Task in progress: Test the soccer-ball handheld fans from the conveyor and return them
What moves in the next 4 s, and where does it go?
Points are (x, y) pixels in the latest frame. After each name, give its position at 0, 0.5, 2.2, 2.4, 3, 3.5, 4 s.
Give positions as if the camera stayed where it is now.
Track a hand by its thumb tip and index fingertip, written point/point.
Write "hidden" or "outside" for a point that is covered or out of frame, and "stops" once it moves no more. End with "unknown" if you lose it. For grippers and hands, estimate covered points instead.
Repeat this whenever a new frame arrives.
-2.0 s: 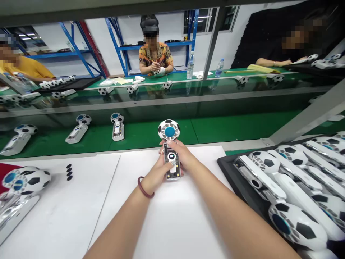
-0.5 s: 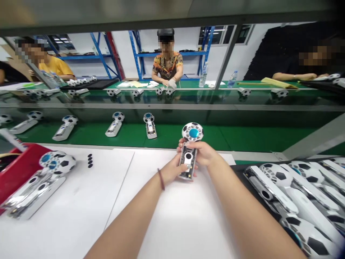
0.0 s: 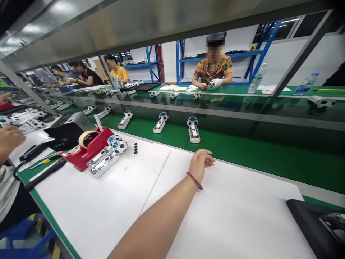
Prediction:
soccer-ball handheld fan: (290, 145) outside hidden hidden hidden hidden hidden
soccer-ball handheld fan: (193, 129) (203, 127) (253, 158) (259, 161) (245, 158) (240, 158) (239, 158)
soccer-ball handheld fan: (161, 122) (161, 122) (208, 156) (210, 159) (205, 152) (207, 154) (208, 154)
left hand: (206, 150)/(211, 154) (213, 145)/(210, 135) (202, 129)/(212, 142) (201, 129)/(212, 142) (210, 157)/(205, 151) (211, 164)/(207, 150) (212, 163)/(208, 151)

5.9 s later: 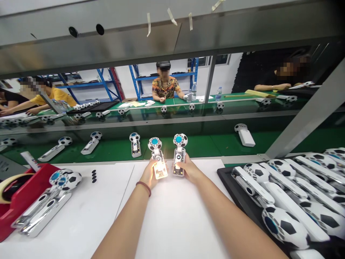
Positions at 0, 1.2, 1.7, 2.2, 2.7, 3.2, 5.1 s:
soccer-ball handheld fan: (180, 154) hidden hidden (200, 138) (231, 136) stops
soccer-ball handheld fan: (158, 158) (160, 160) (161, 158) (163, 159) (158, 159) (157, 157) (172, 228)
soccer-ball handheld fan: (135, 144) (135, 144) (135, 144) (135, 144) (150, 140) (147, 125) hidden
left hand: (160, 161)/(161, 159) (163, 162)/(162, 157) (162, 159)/(163, 156) (167, 166)/(164, 156) (160, 159)/(161, 156) (162, 161)/(157, 154) (174, 171)/(180, 169)

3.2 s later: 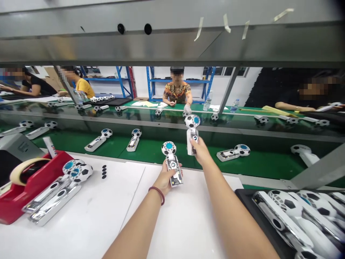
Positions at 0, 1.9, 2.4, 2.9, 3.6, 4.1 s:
soccer-ball handheld fan: (172, 163) (187, 248) stops
soccer-ball handheld fan: (192, 134) hidden (184, 171) (186, 171) (189, 170) (189, 169)
left hand: (179, 169)/(172, 160) (191, 182)/(196, 181) (186, 174)/(183, 165) (189, 178)/(183, 161) stops

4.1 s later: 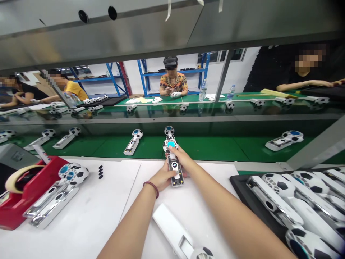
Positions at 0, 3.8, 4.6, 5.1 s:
soccer-ball handheld fan: (174, 163) (253, 129) stops
soccer-ball handheld fan: (170, 135) (181, 147) (184, 151) (182, 153)
soccer-ball handheld fan: (133, 142) hidden (165, 154) (167, 154)
right hand: (169, 146)/(169, 146) (178, 150)/(179, 147) (181, 158)/(183, 148) (180, 161)/(181, 149)

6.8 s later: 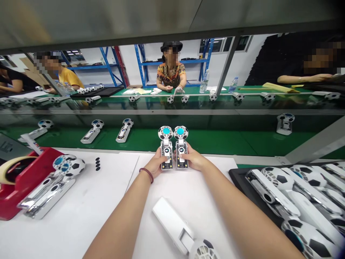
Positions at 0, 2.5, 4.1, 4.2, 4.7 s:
soccer-ball handheld fan: (182, 147) (237, 121) (252, 128) stops
soccer-ball handheld fan: (166, 147) (163, 129) (195, 124) stops
soccer-ball handheld fan: (125, 129) (125, 129) (213, 134) (213, 133) (199, 135)
soccer-ball handheld fan: (92, 131) (92, 131) (135, 132) (134, 132) (155, 131)
left hand: (171, 157)/(168, 147) (172, 133)/(165, 127) (137, 132)/(133, 132) (138, 132)/(135, 133) (155, 126)/(155, 126)
right hand: (179, 156)/(179, 142) (216, 125)/(218, 122) (210, 113)/(203, 122) (213, 111)/(206, 119) (203, 118)/(194, 123)

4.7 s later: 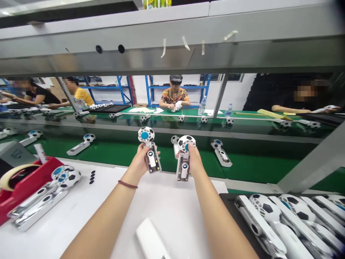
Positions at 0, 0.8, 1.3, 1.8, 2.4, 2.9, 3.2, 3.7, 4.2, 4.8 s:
soccer-ball handheld fan: (184, 157) (172, 167) (170, 166) (169, 166) (170, 167) (170, 166) (171, 166) (172, 166) (173, 165) (197, 153)
soccer-ball handheld fan: (150, 149) (147, 166) (150, 167) (151, 167) (151, 167) (151, 167) (152, 167) (152, 167) (150, 166) (133, 170)
left hand: (149, 145)/(151, 145) (149, 168)/(151, 168) (155, 177)/(154, 166) (156, 175)/(155, 163) (155, 176)/(154, 165) (156, 176)/(153, 166) (157, 178)/(154, 167) (156, 179)/(154, 167) (155, 176)/(153, 167) (126, 169)/(141, 158)
right hand: (189, 142)/(185, 145) (171, 167)/(173, 167) (168, 174)/(172, 166) (167, 175)/(171, 165) (168, 174)/(171, 166) (167, 176)/(172, 167) (168, 176)/(172, 167) (169, 176)/(173, 166) (170, 173)/(174, 164) (196, 150)/(187, 141)

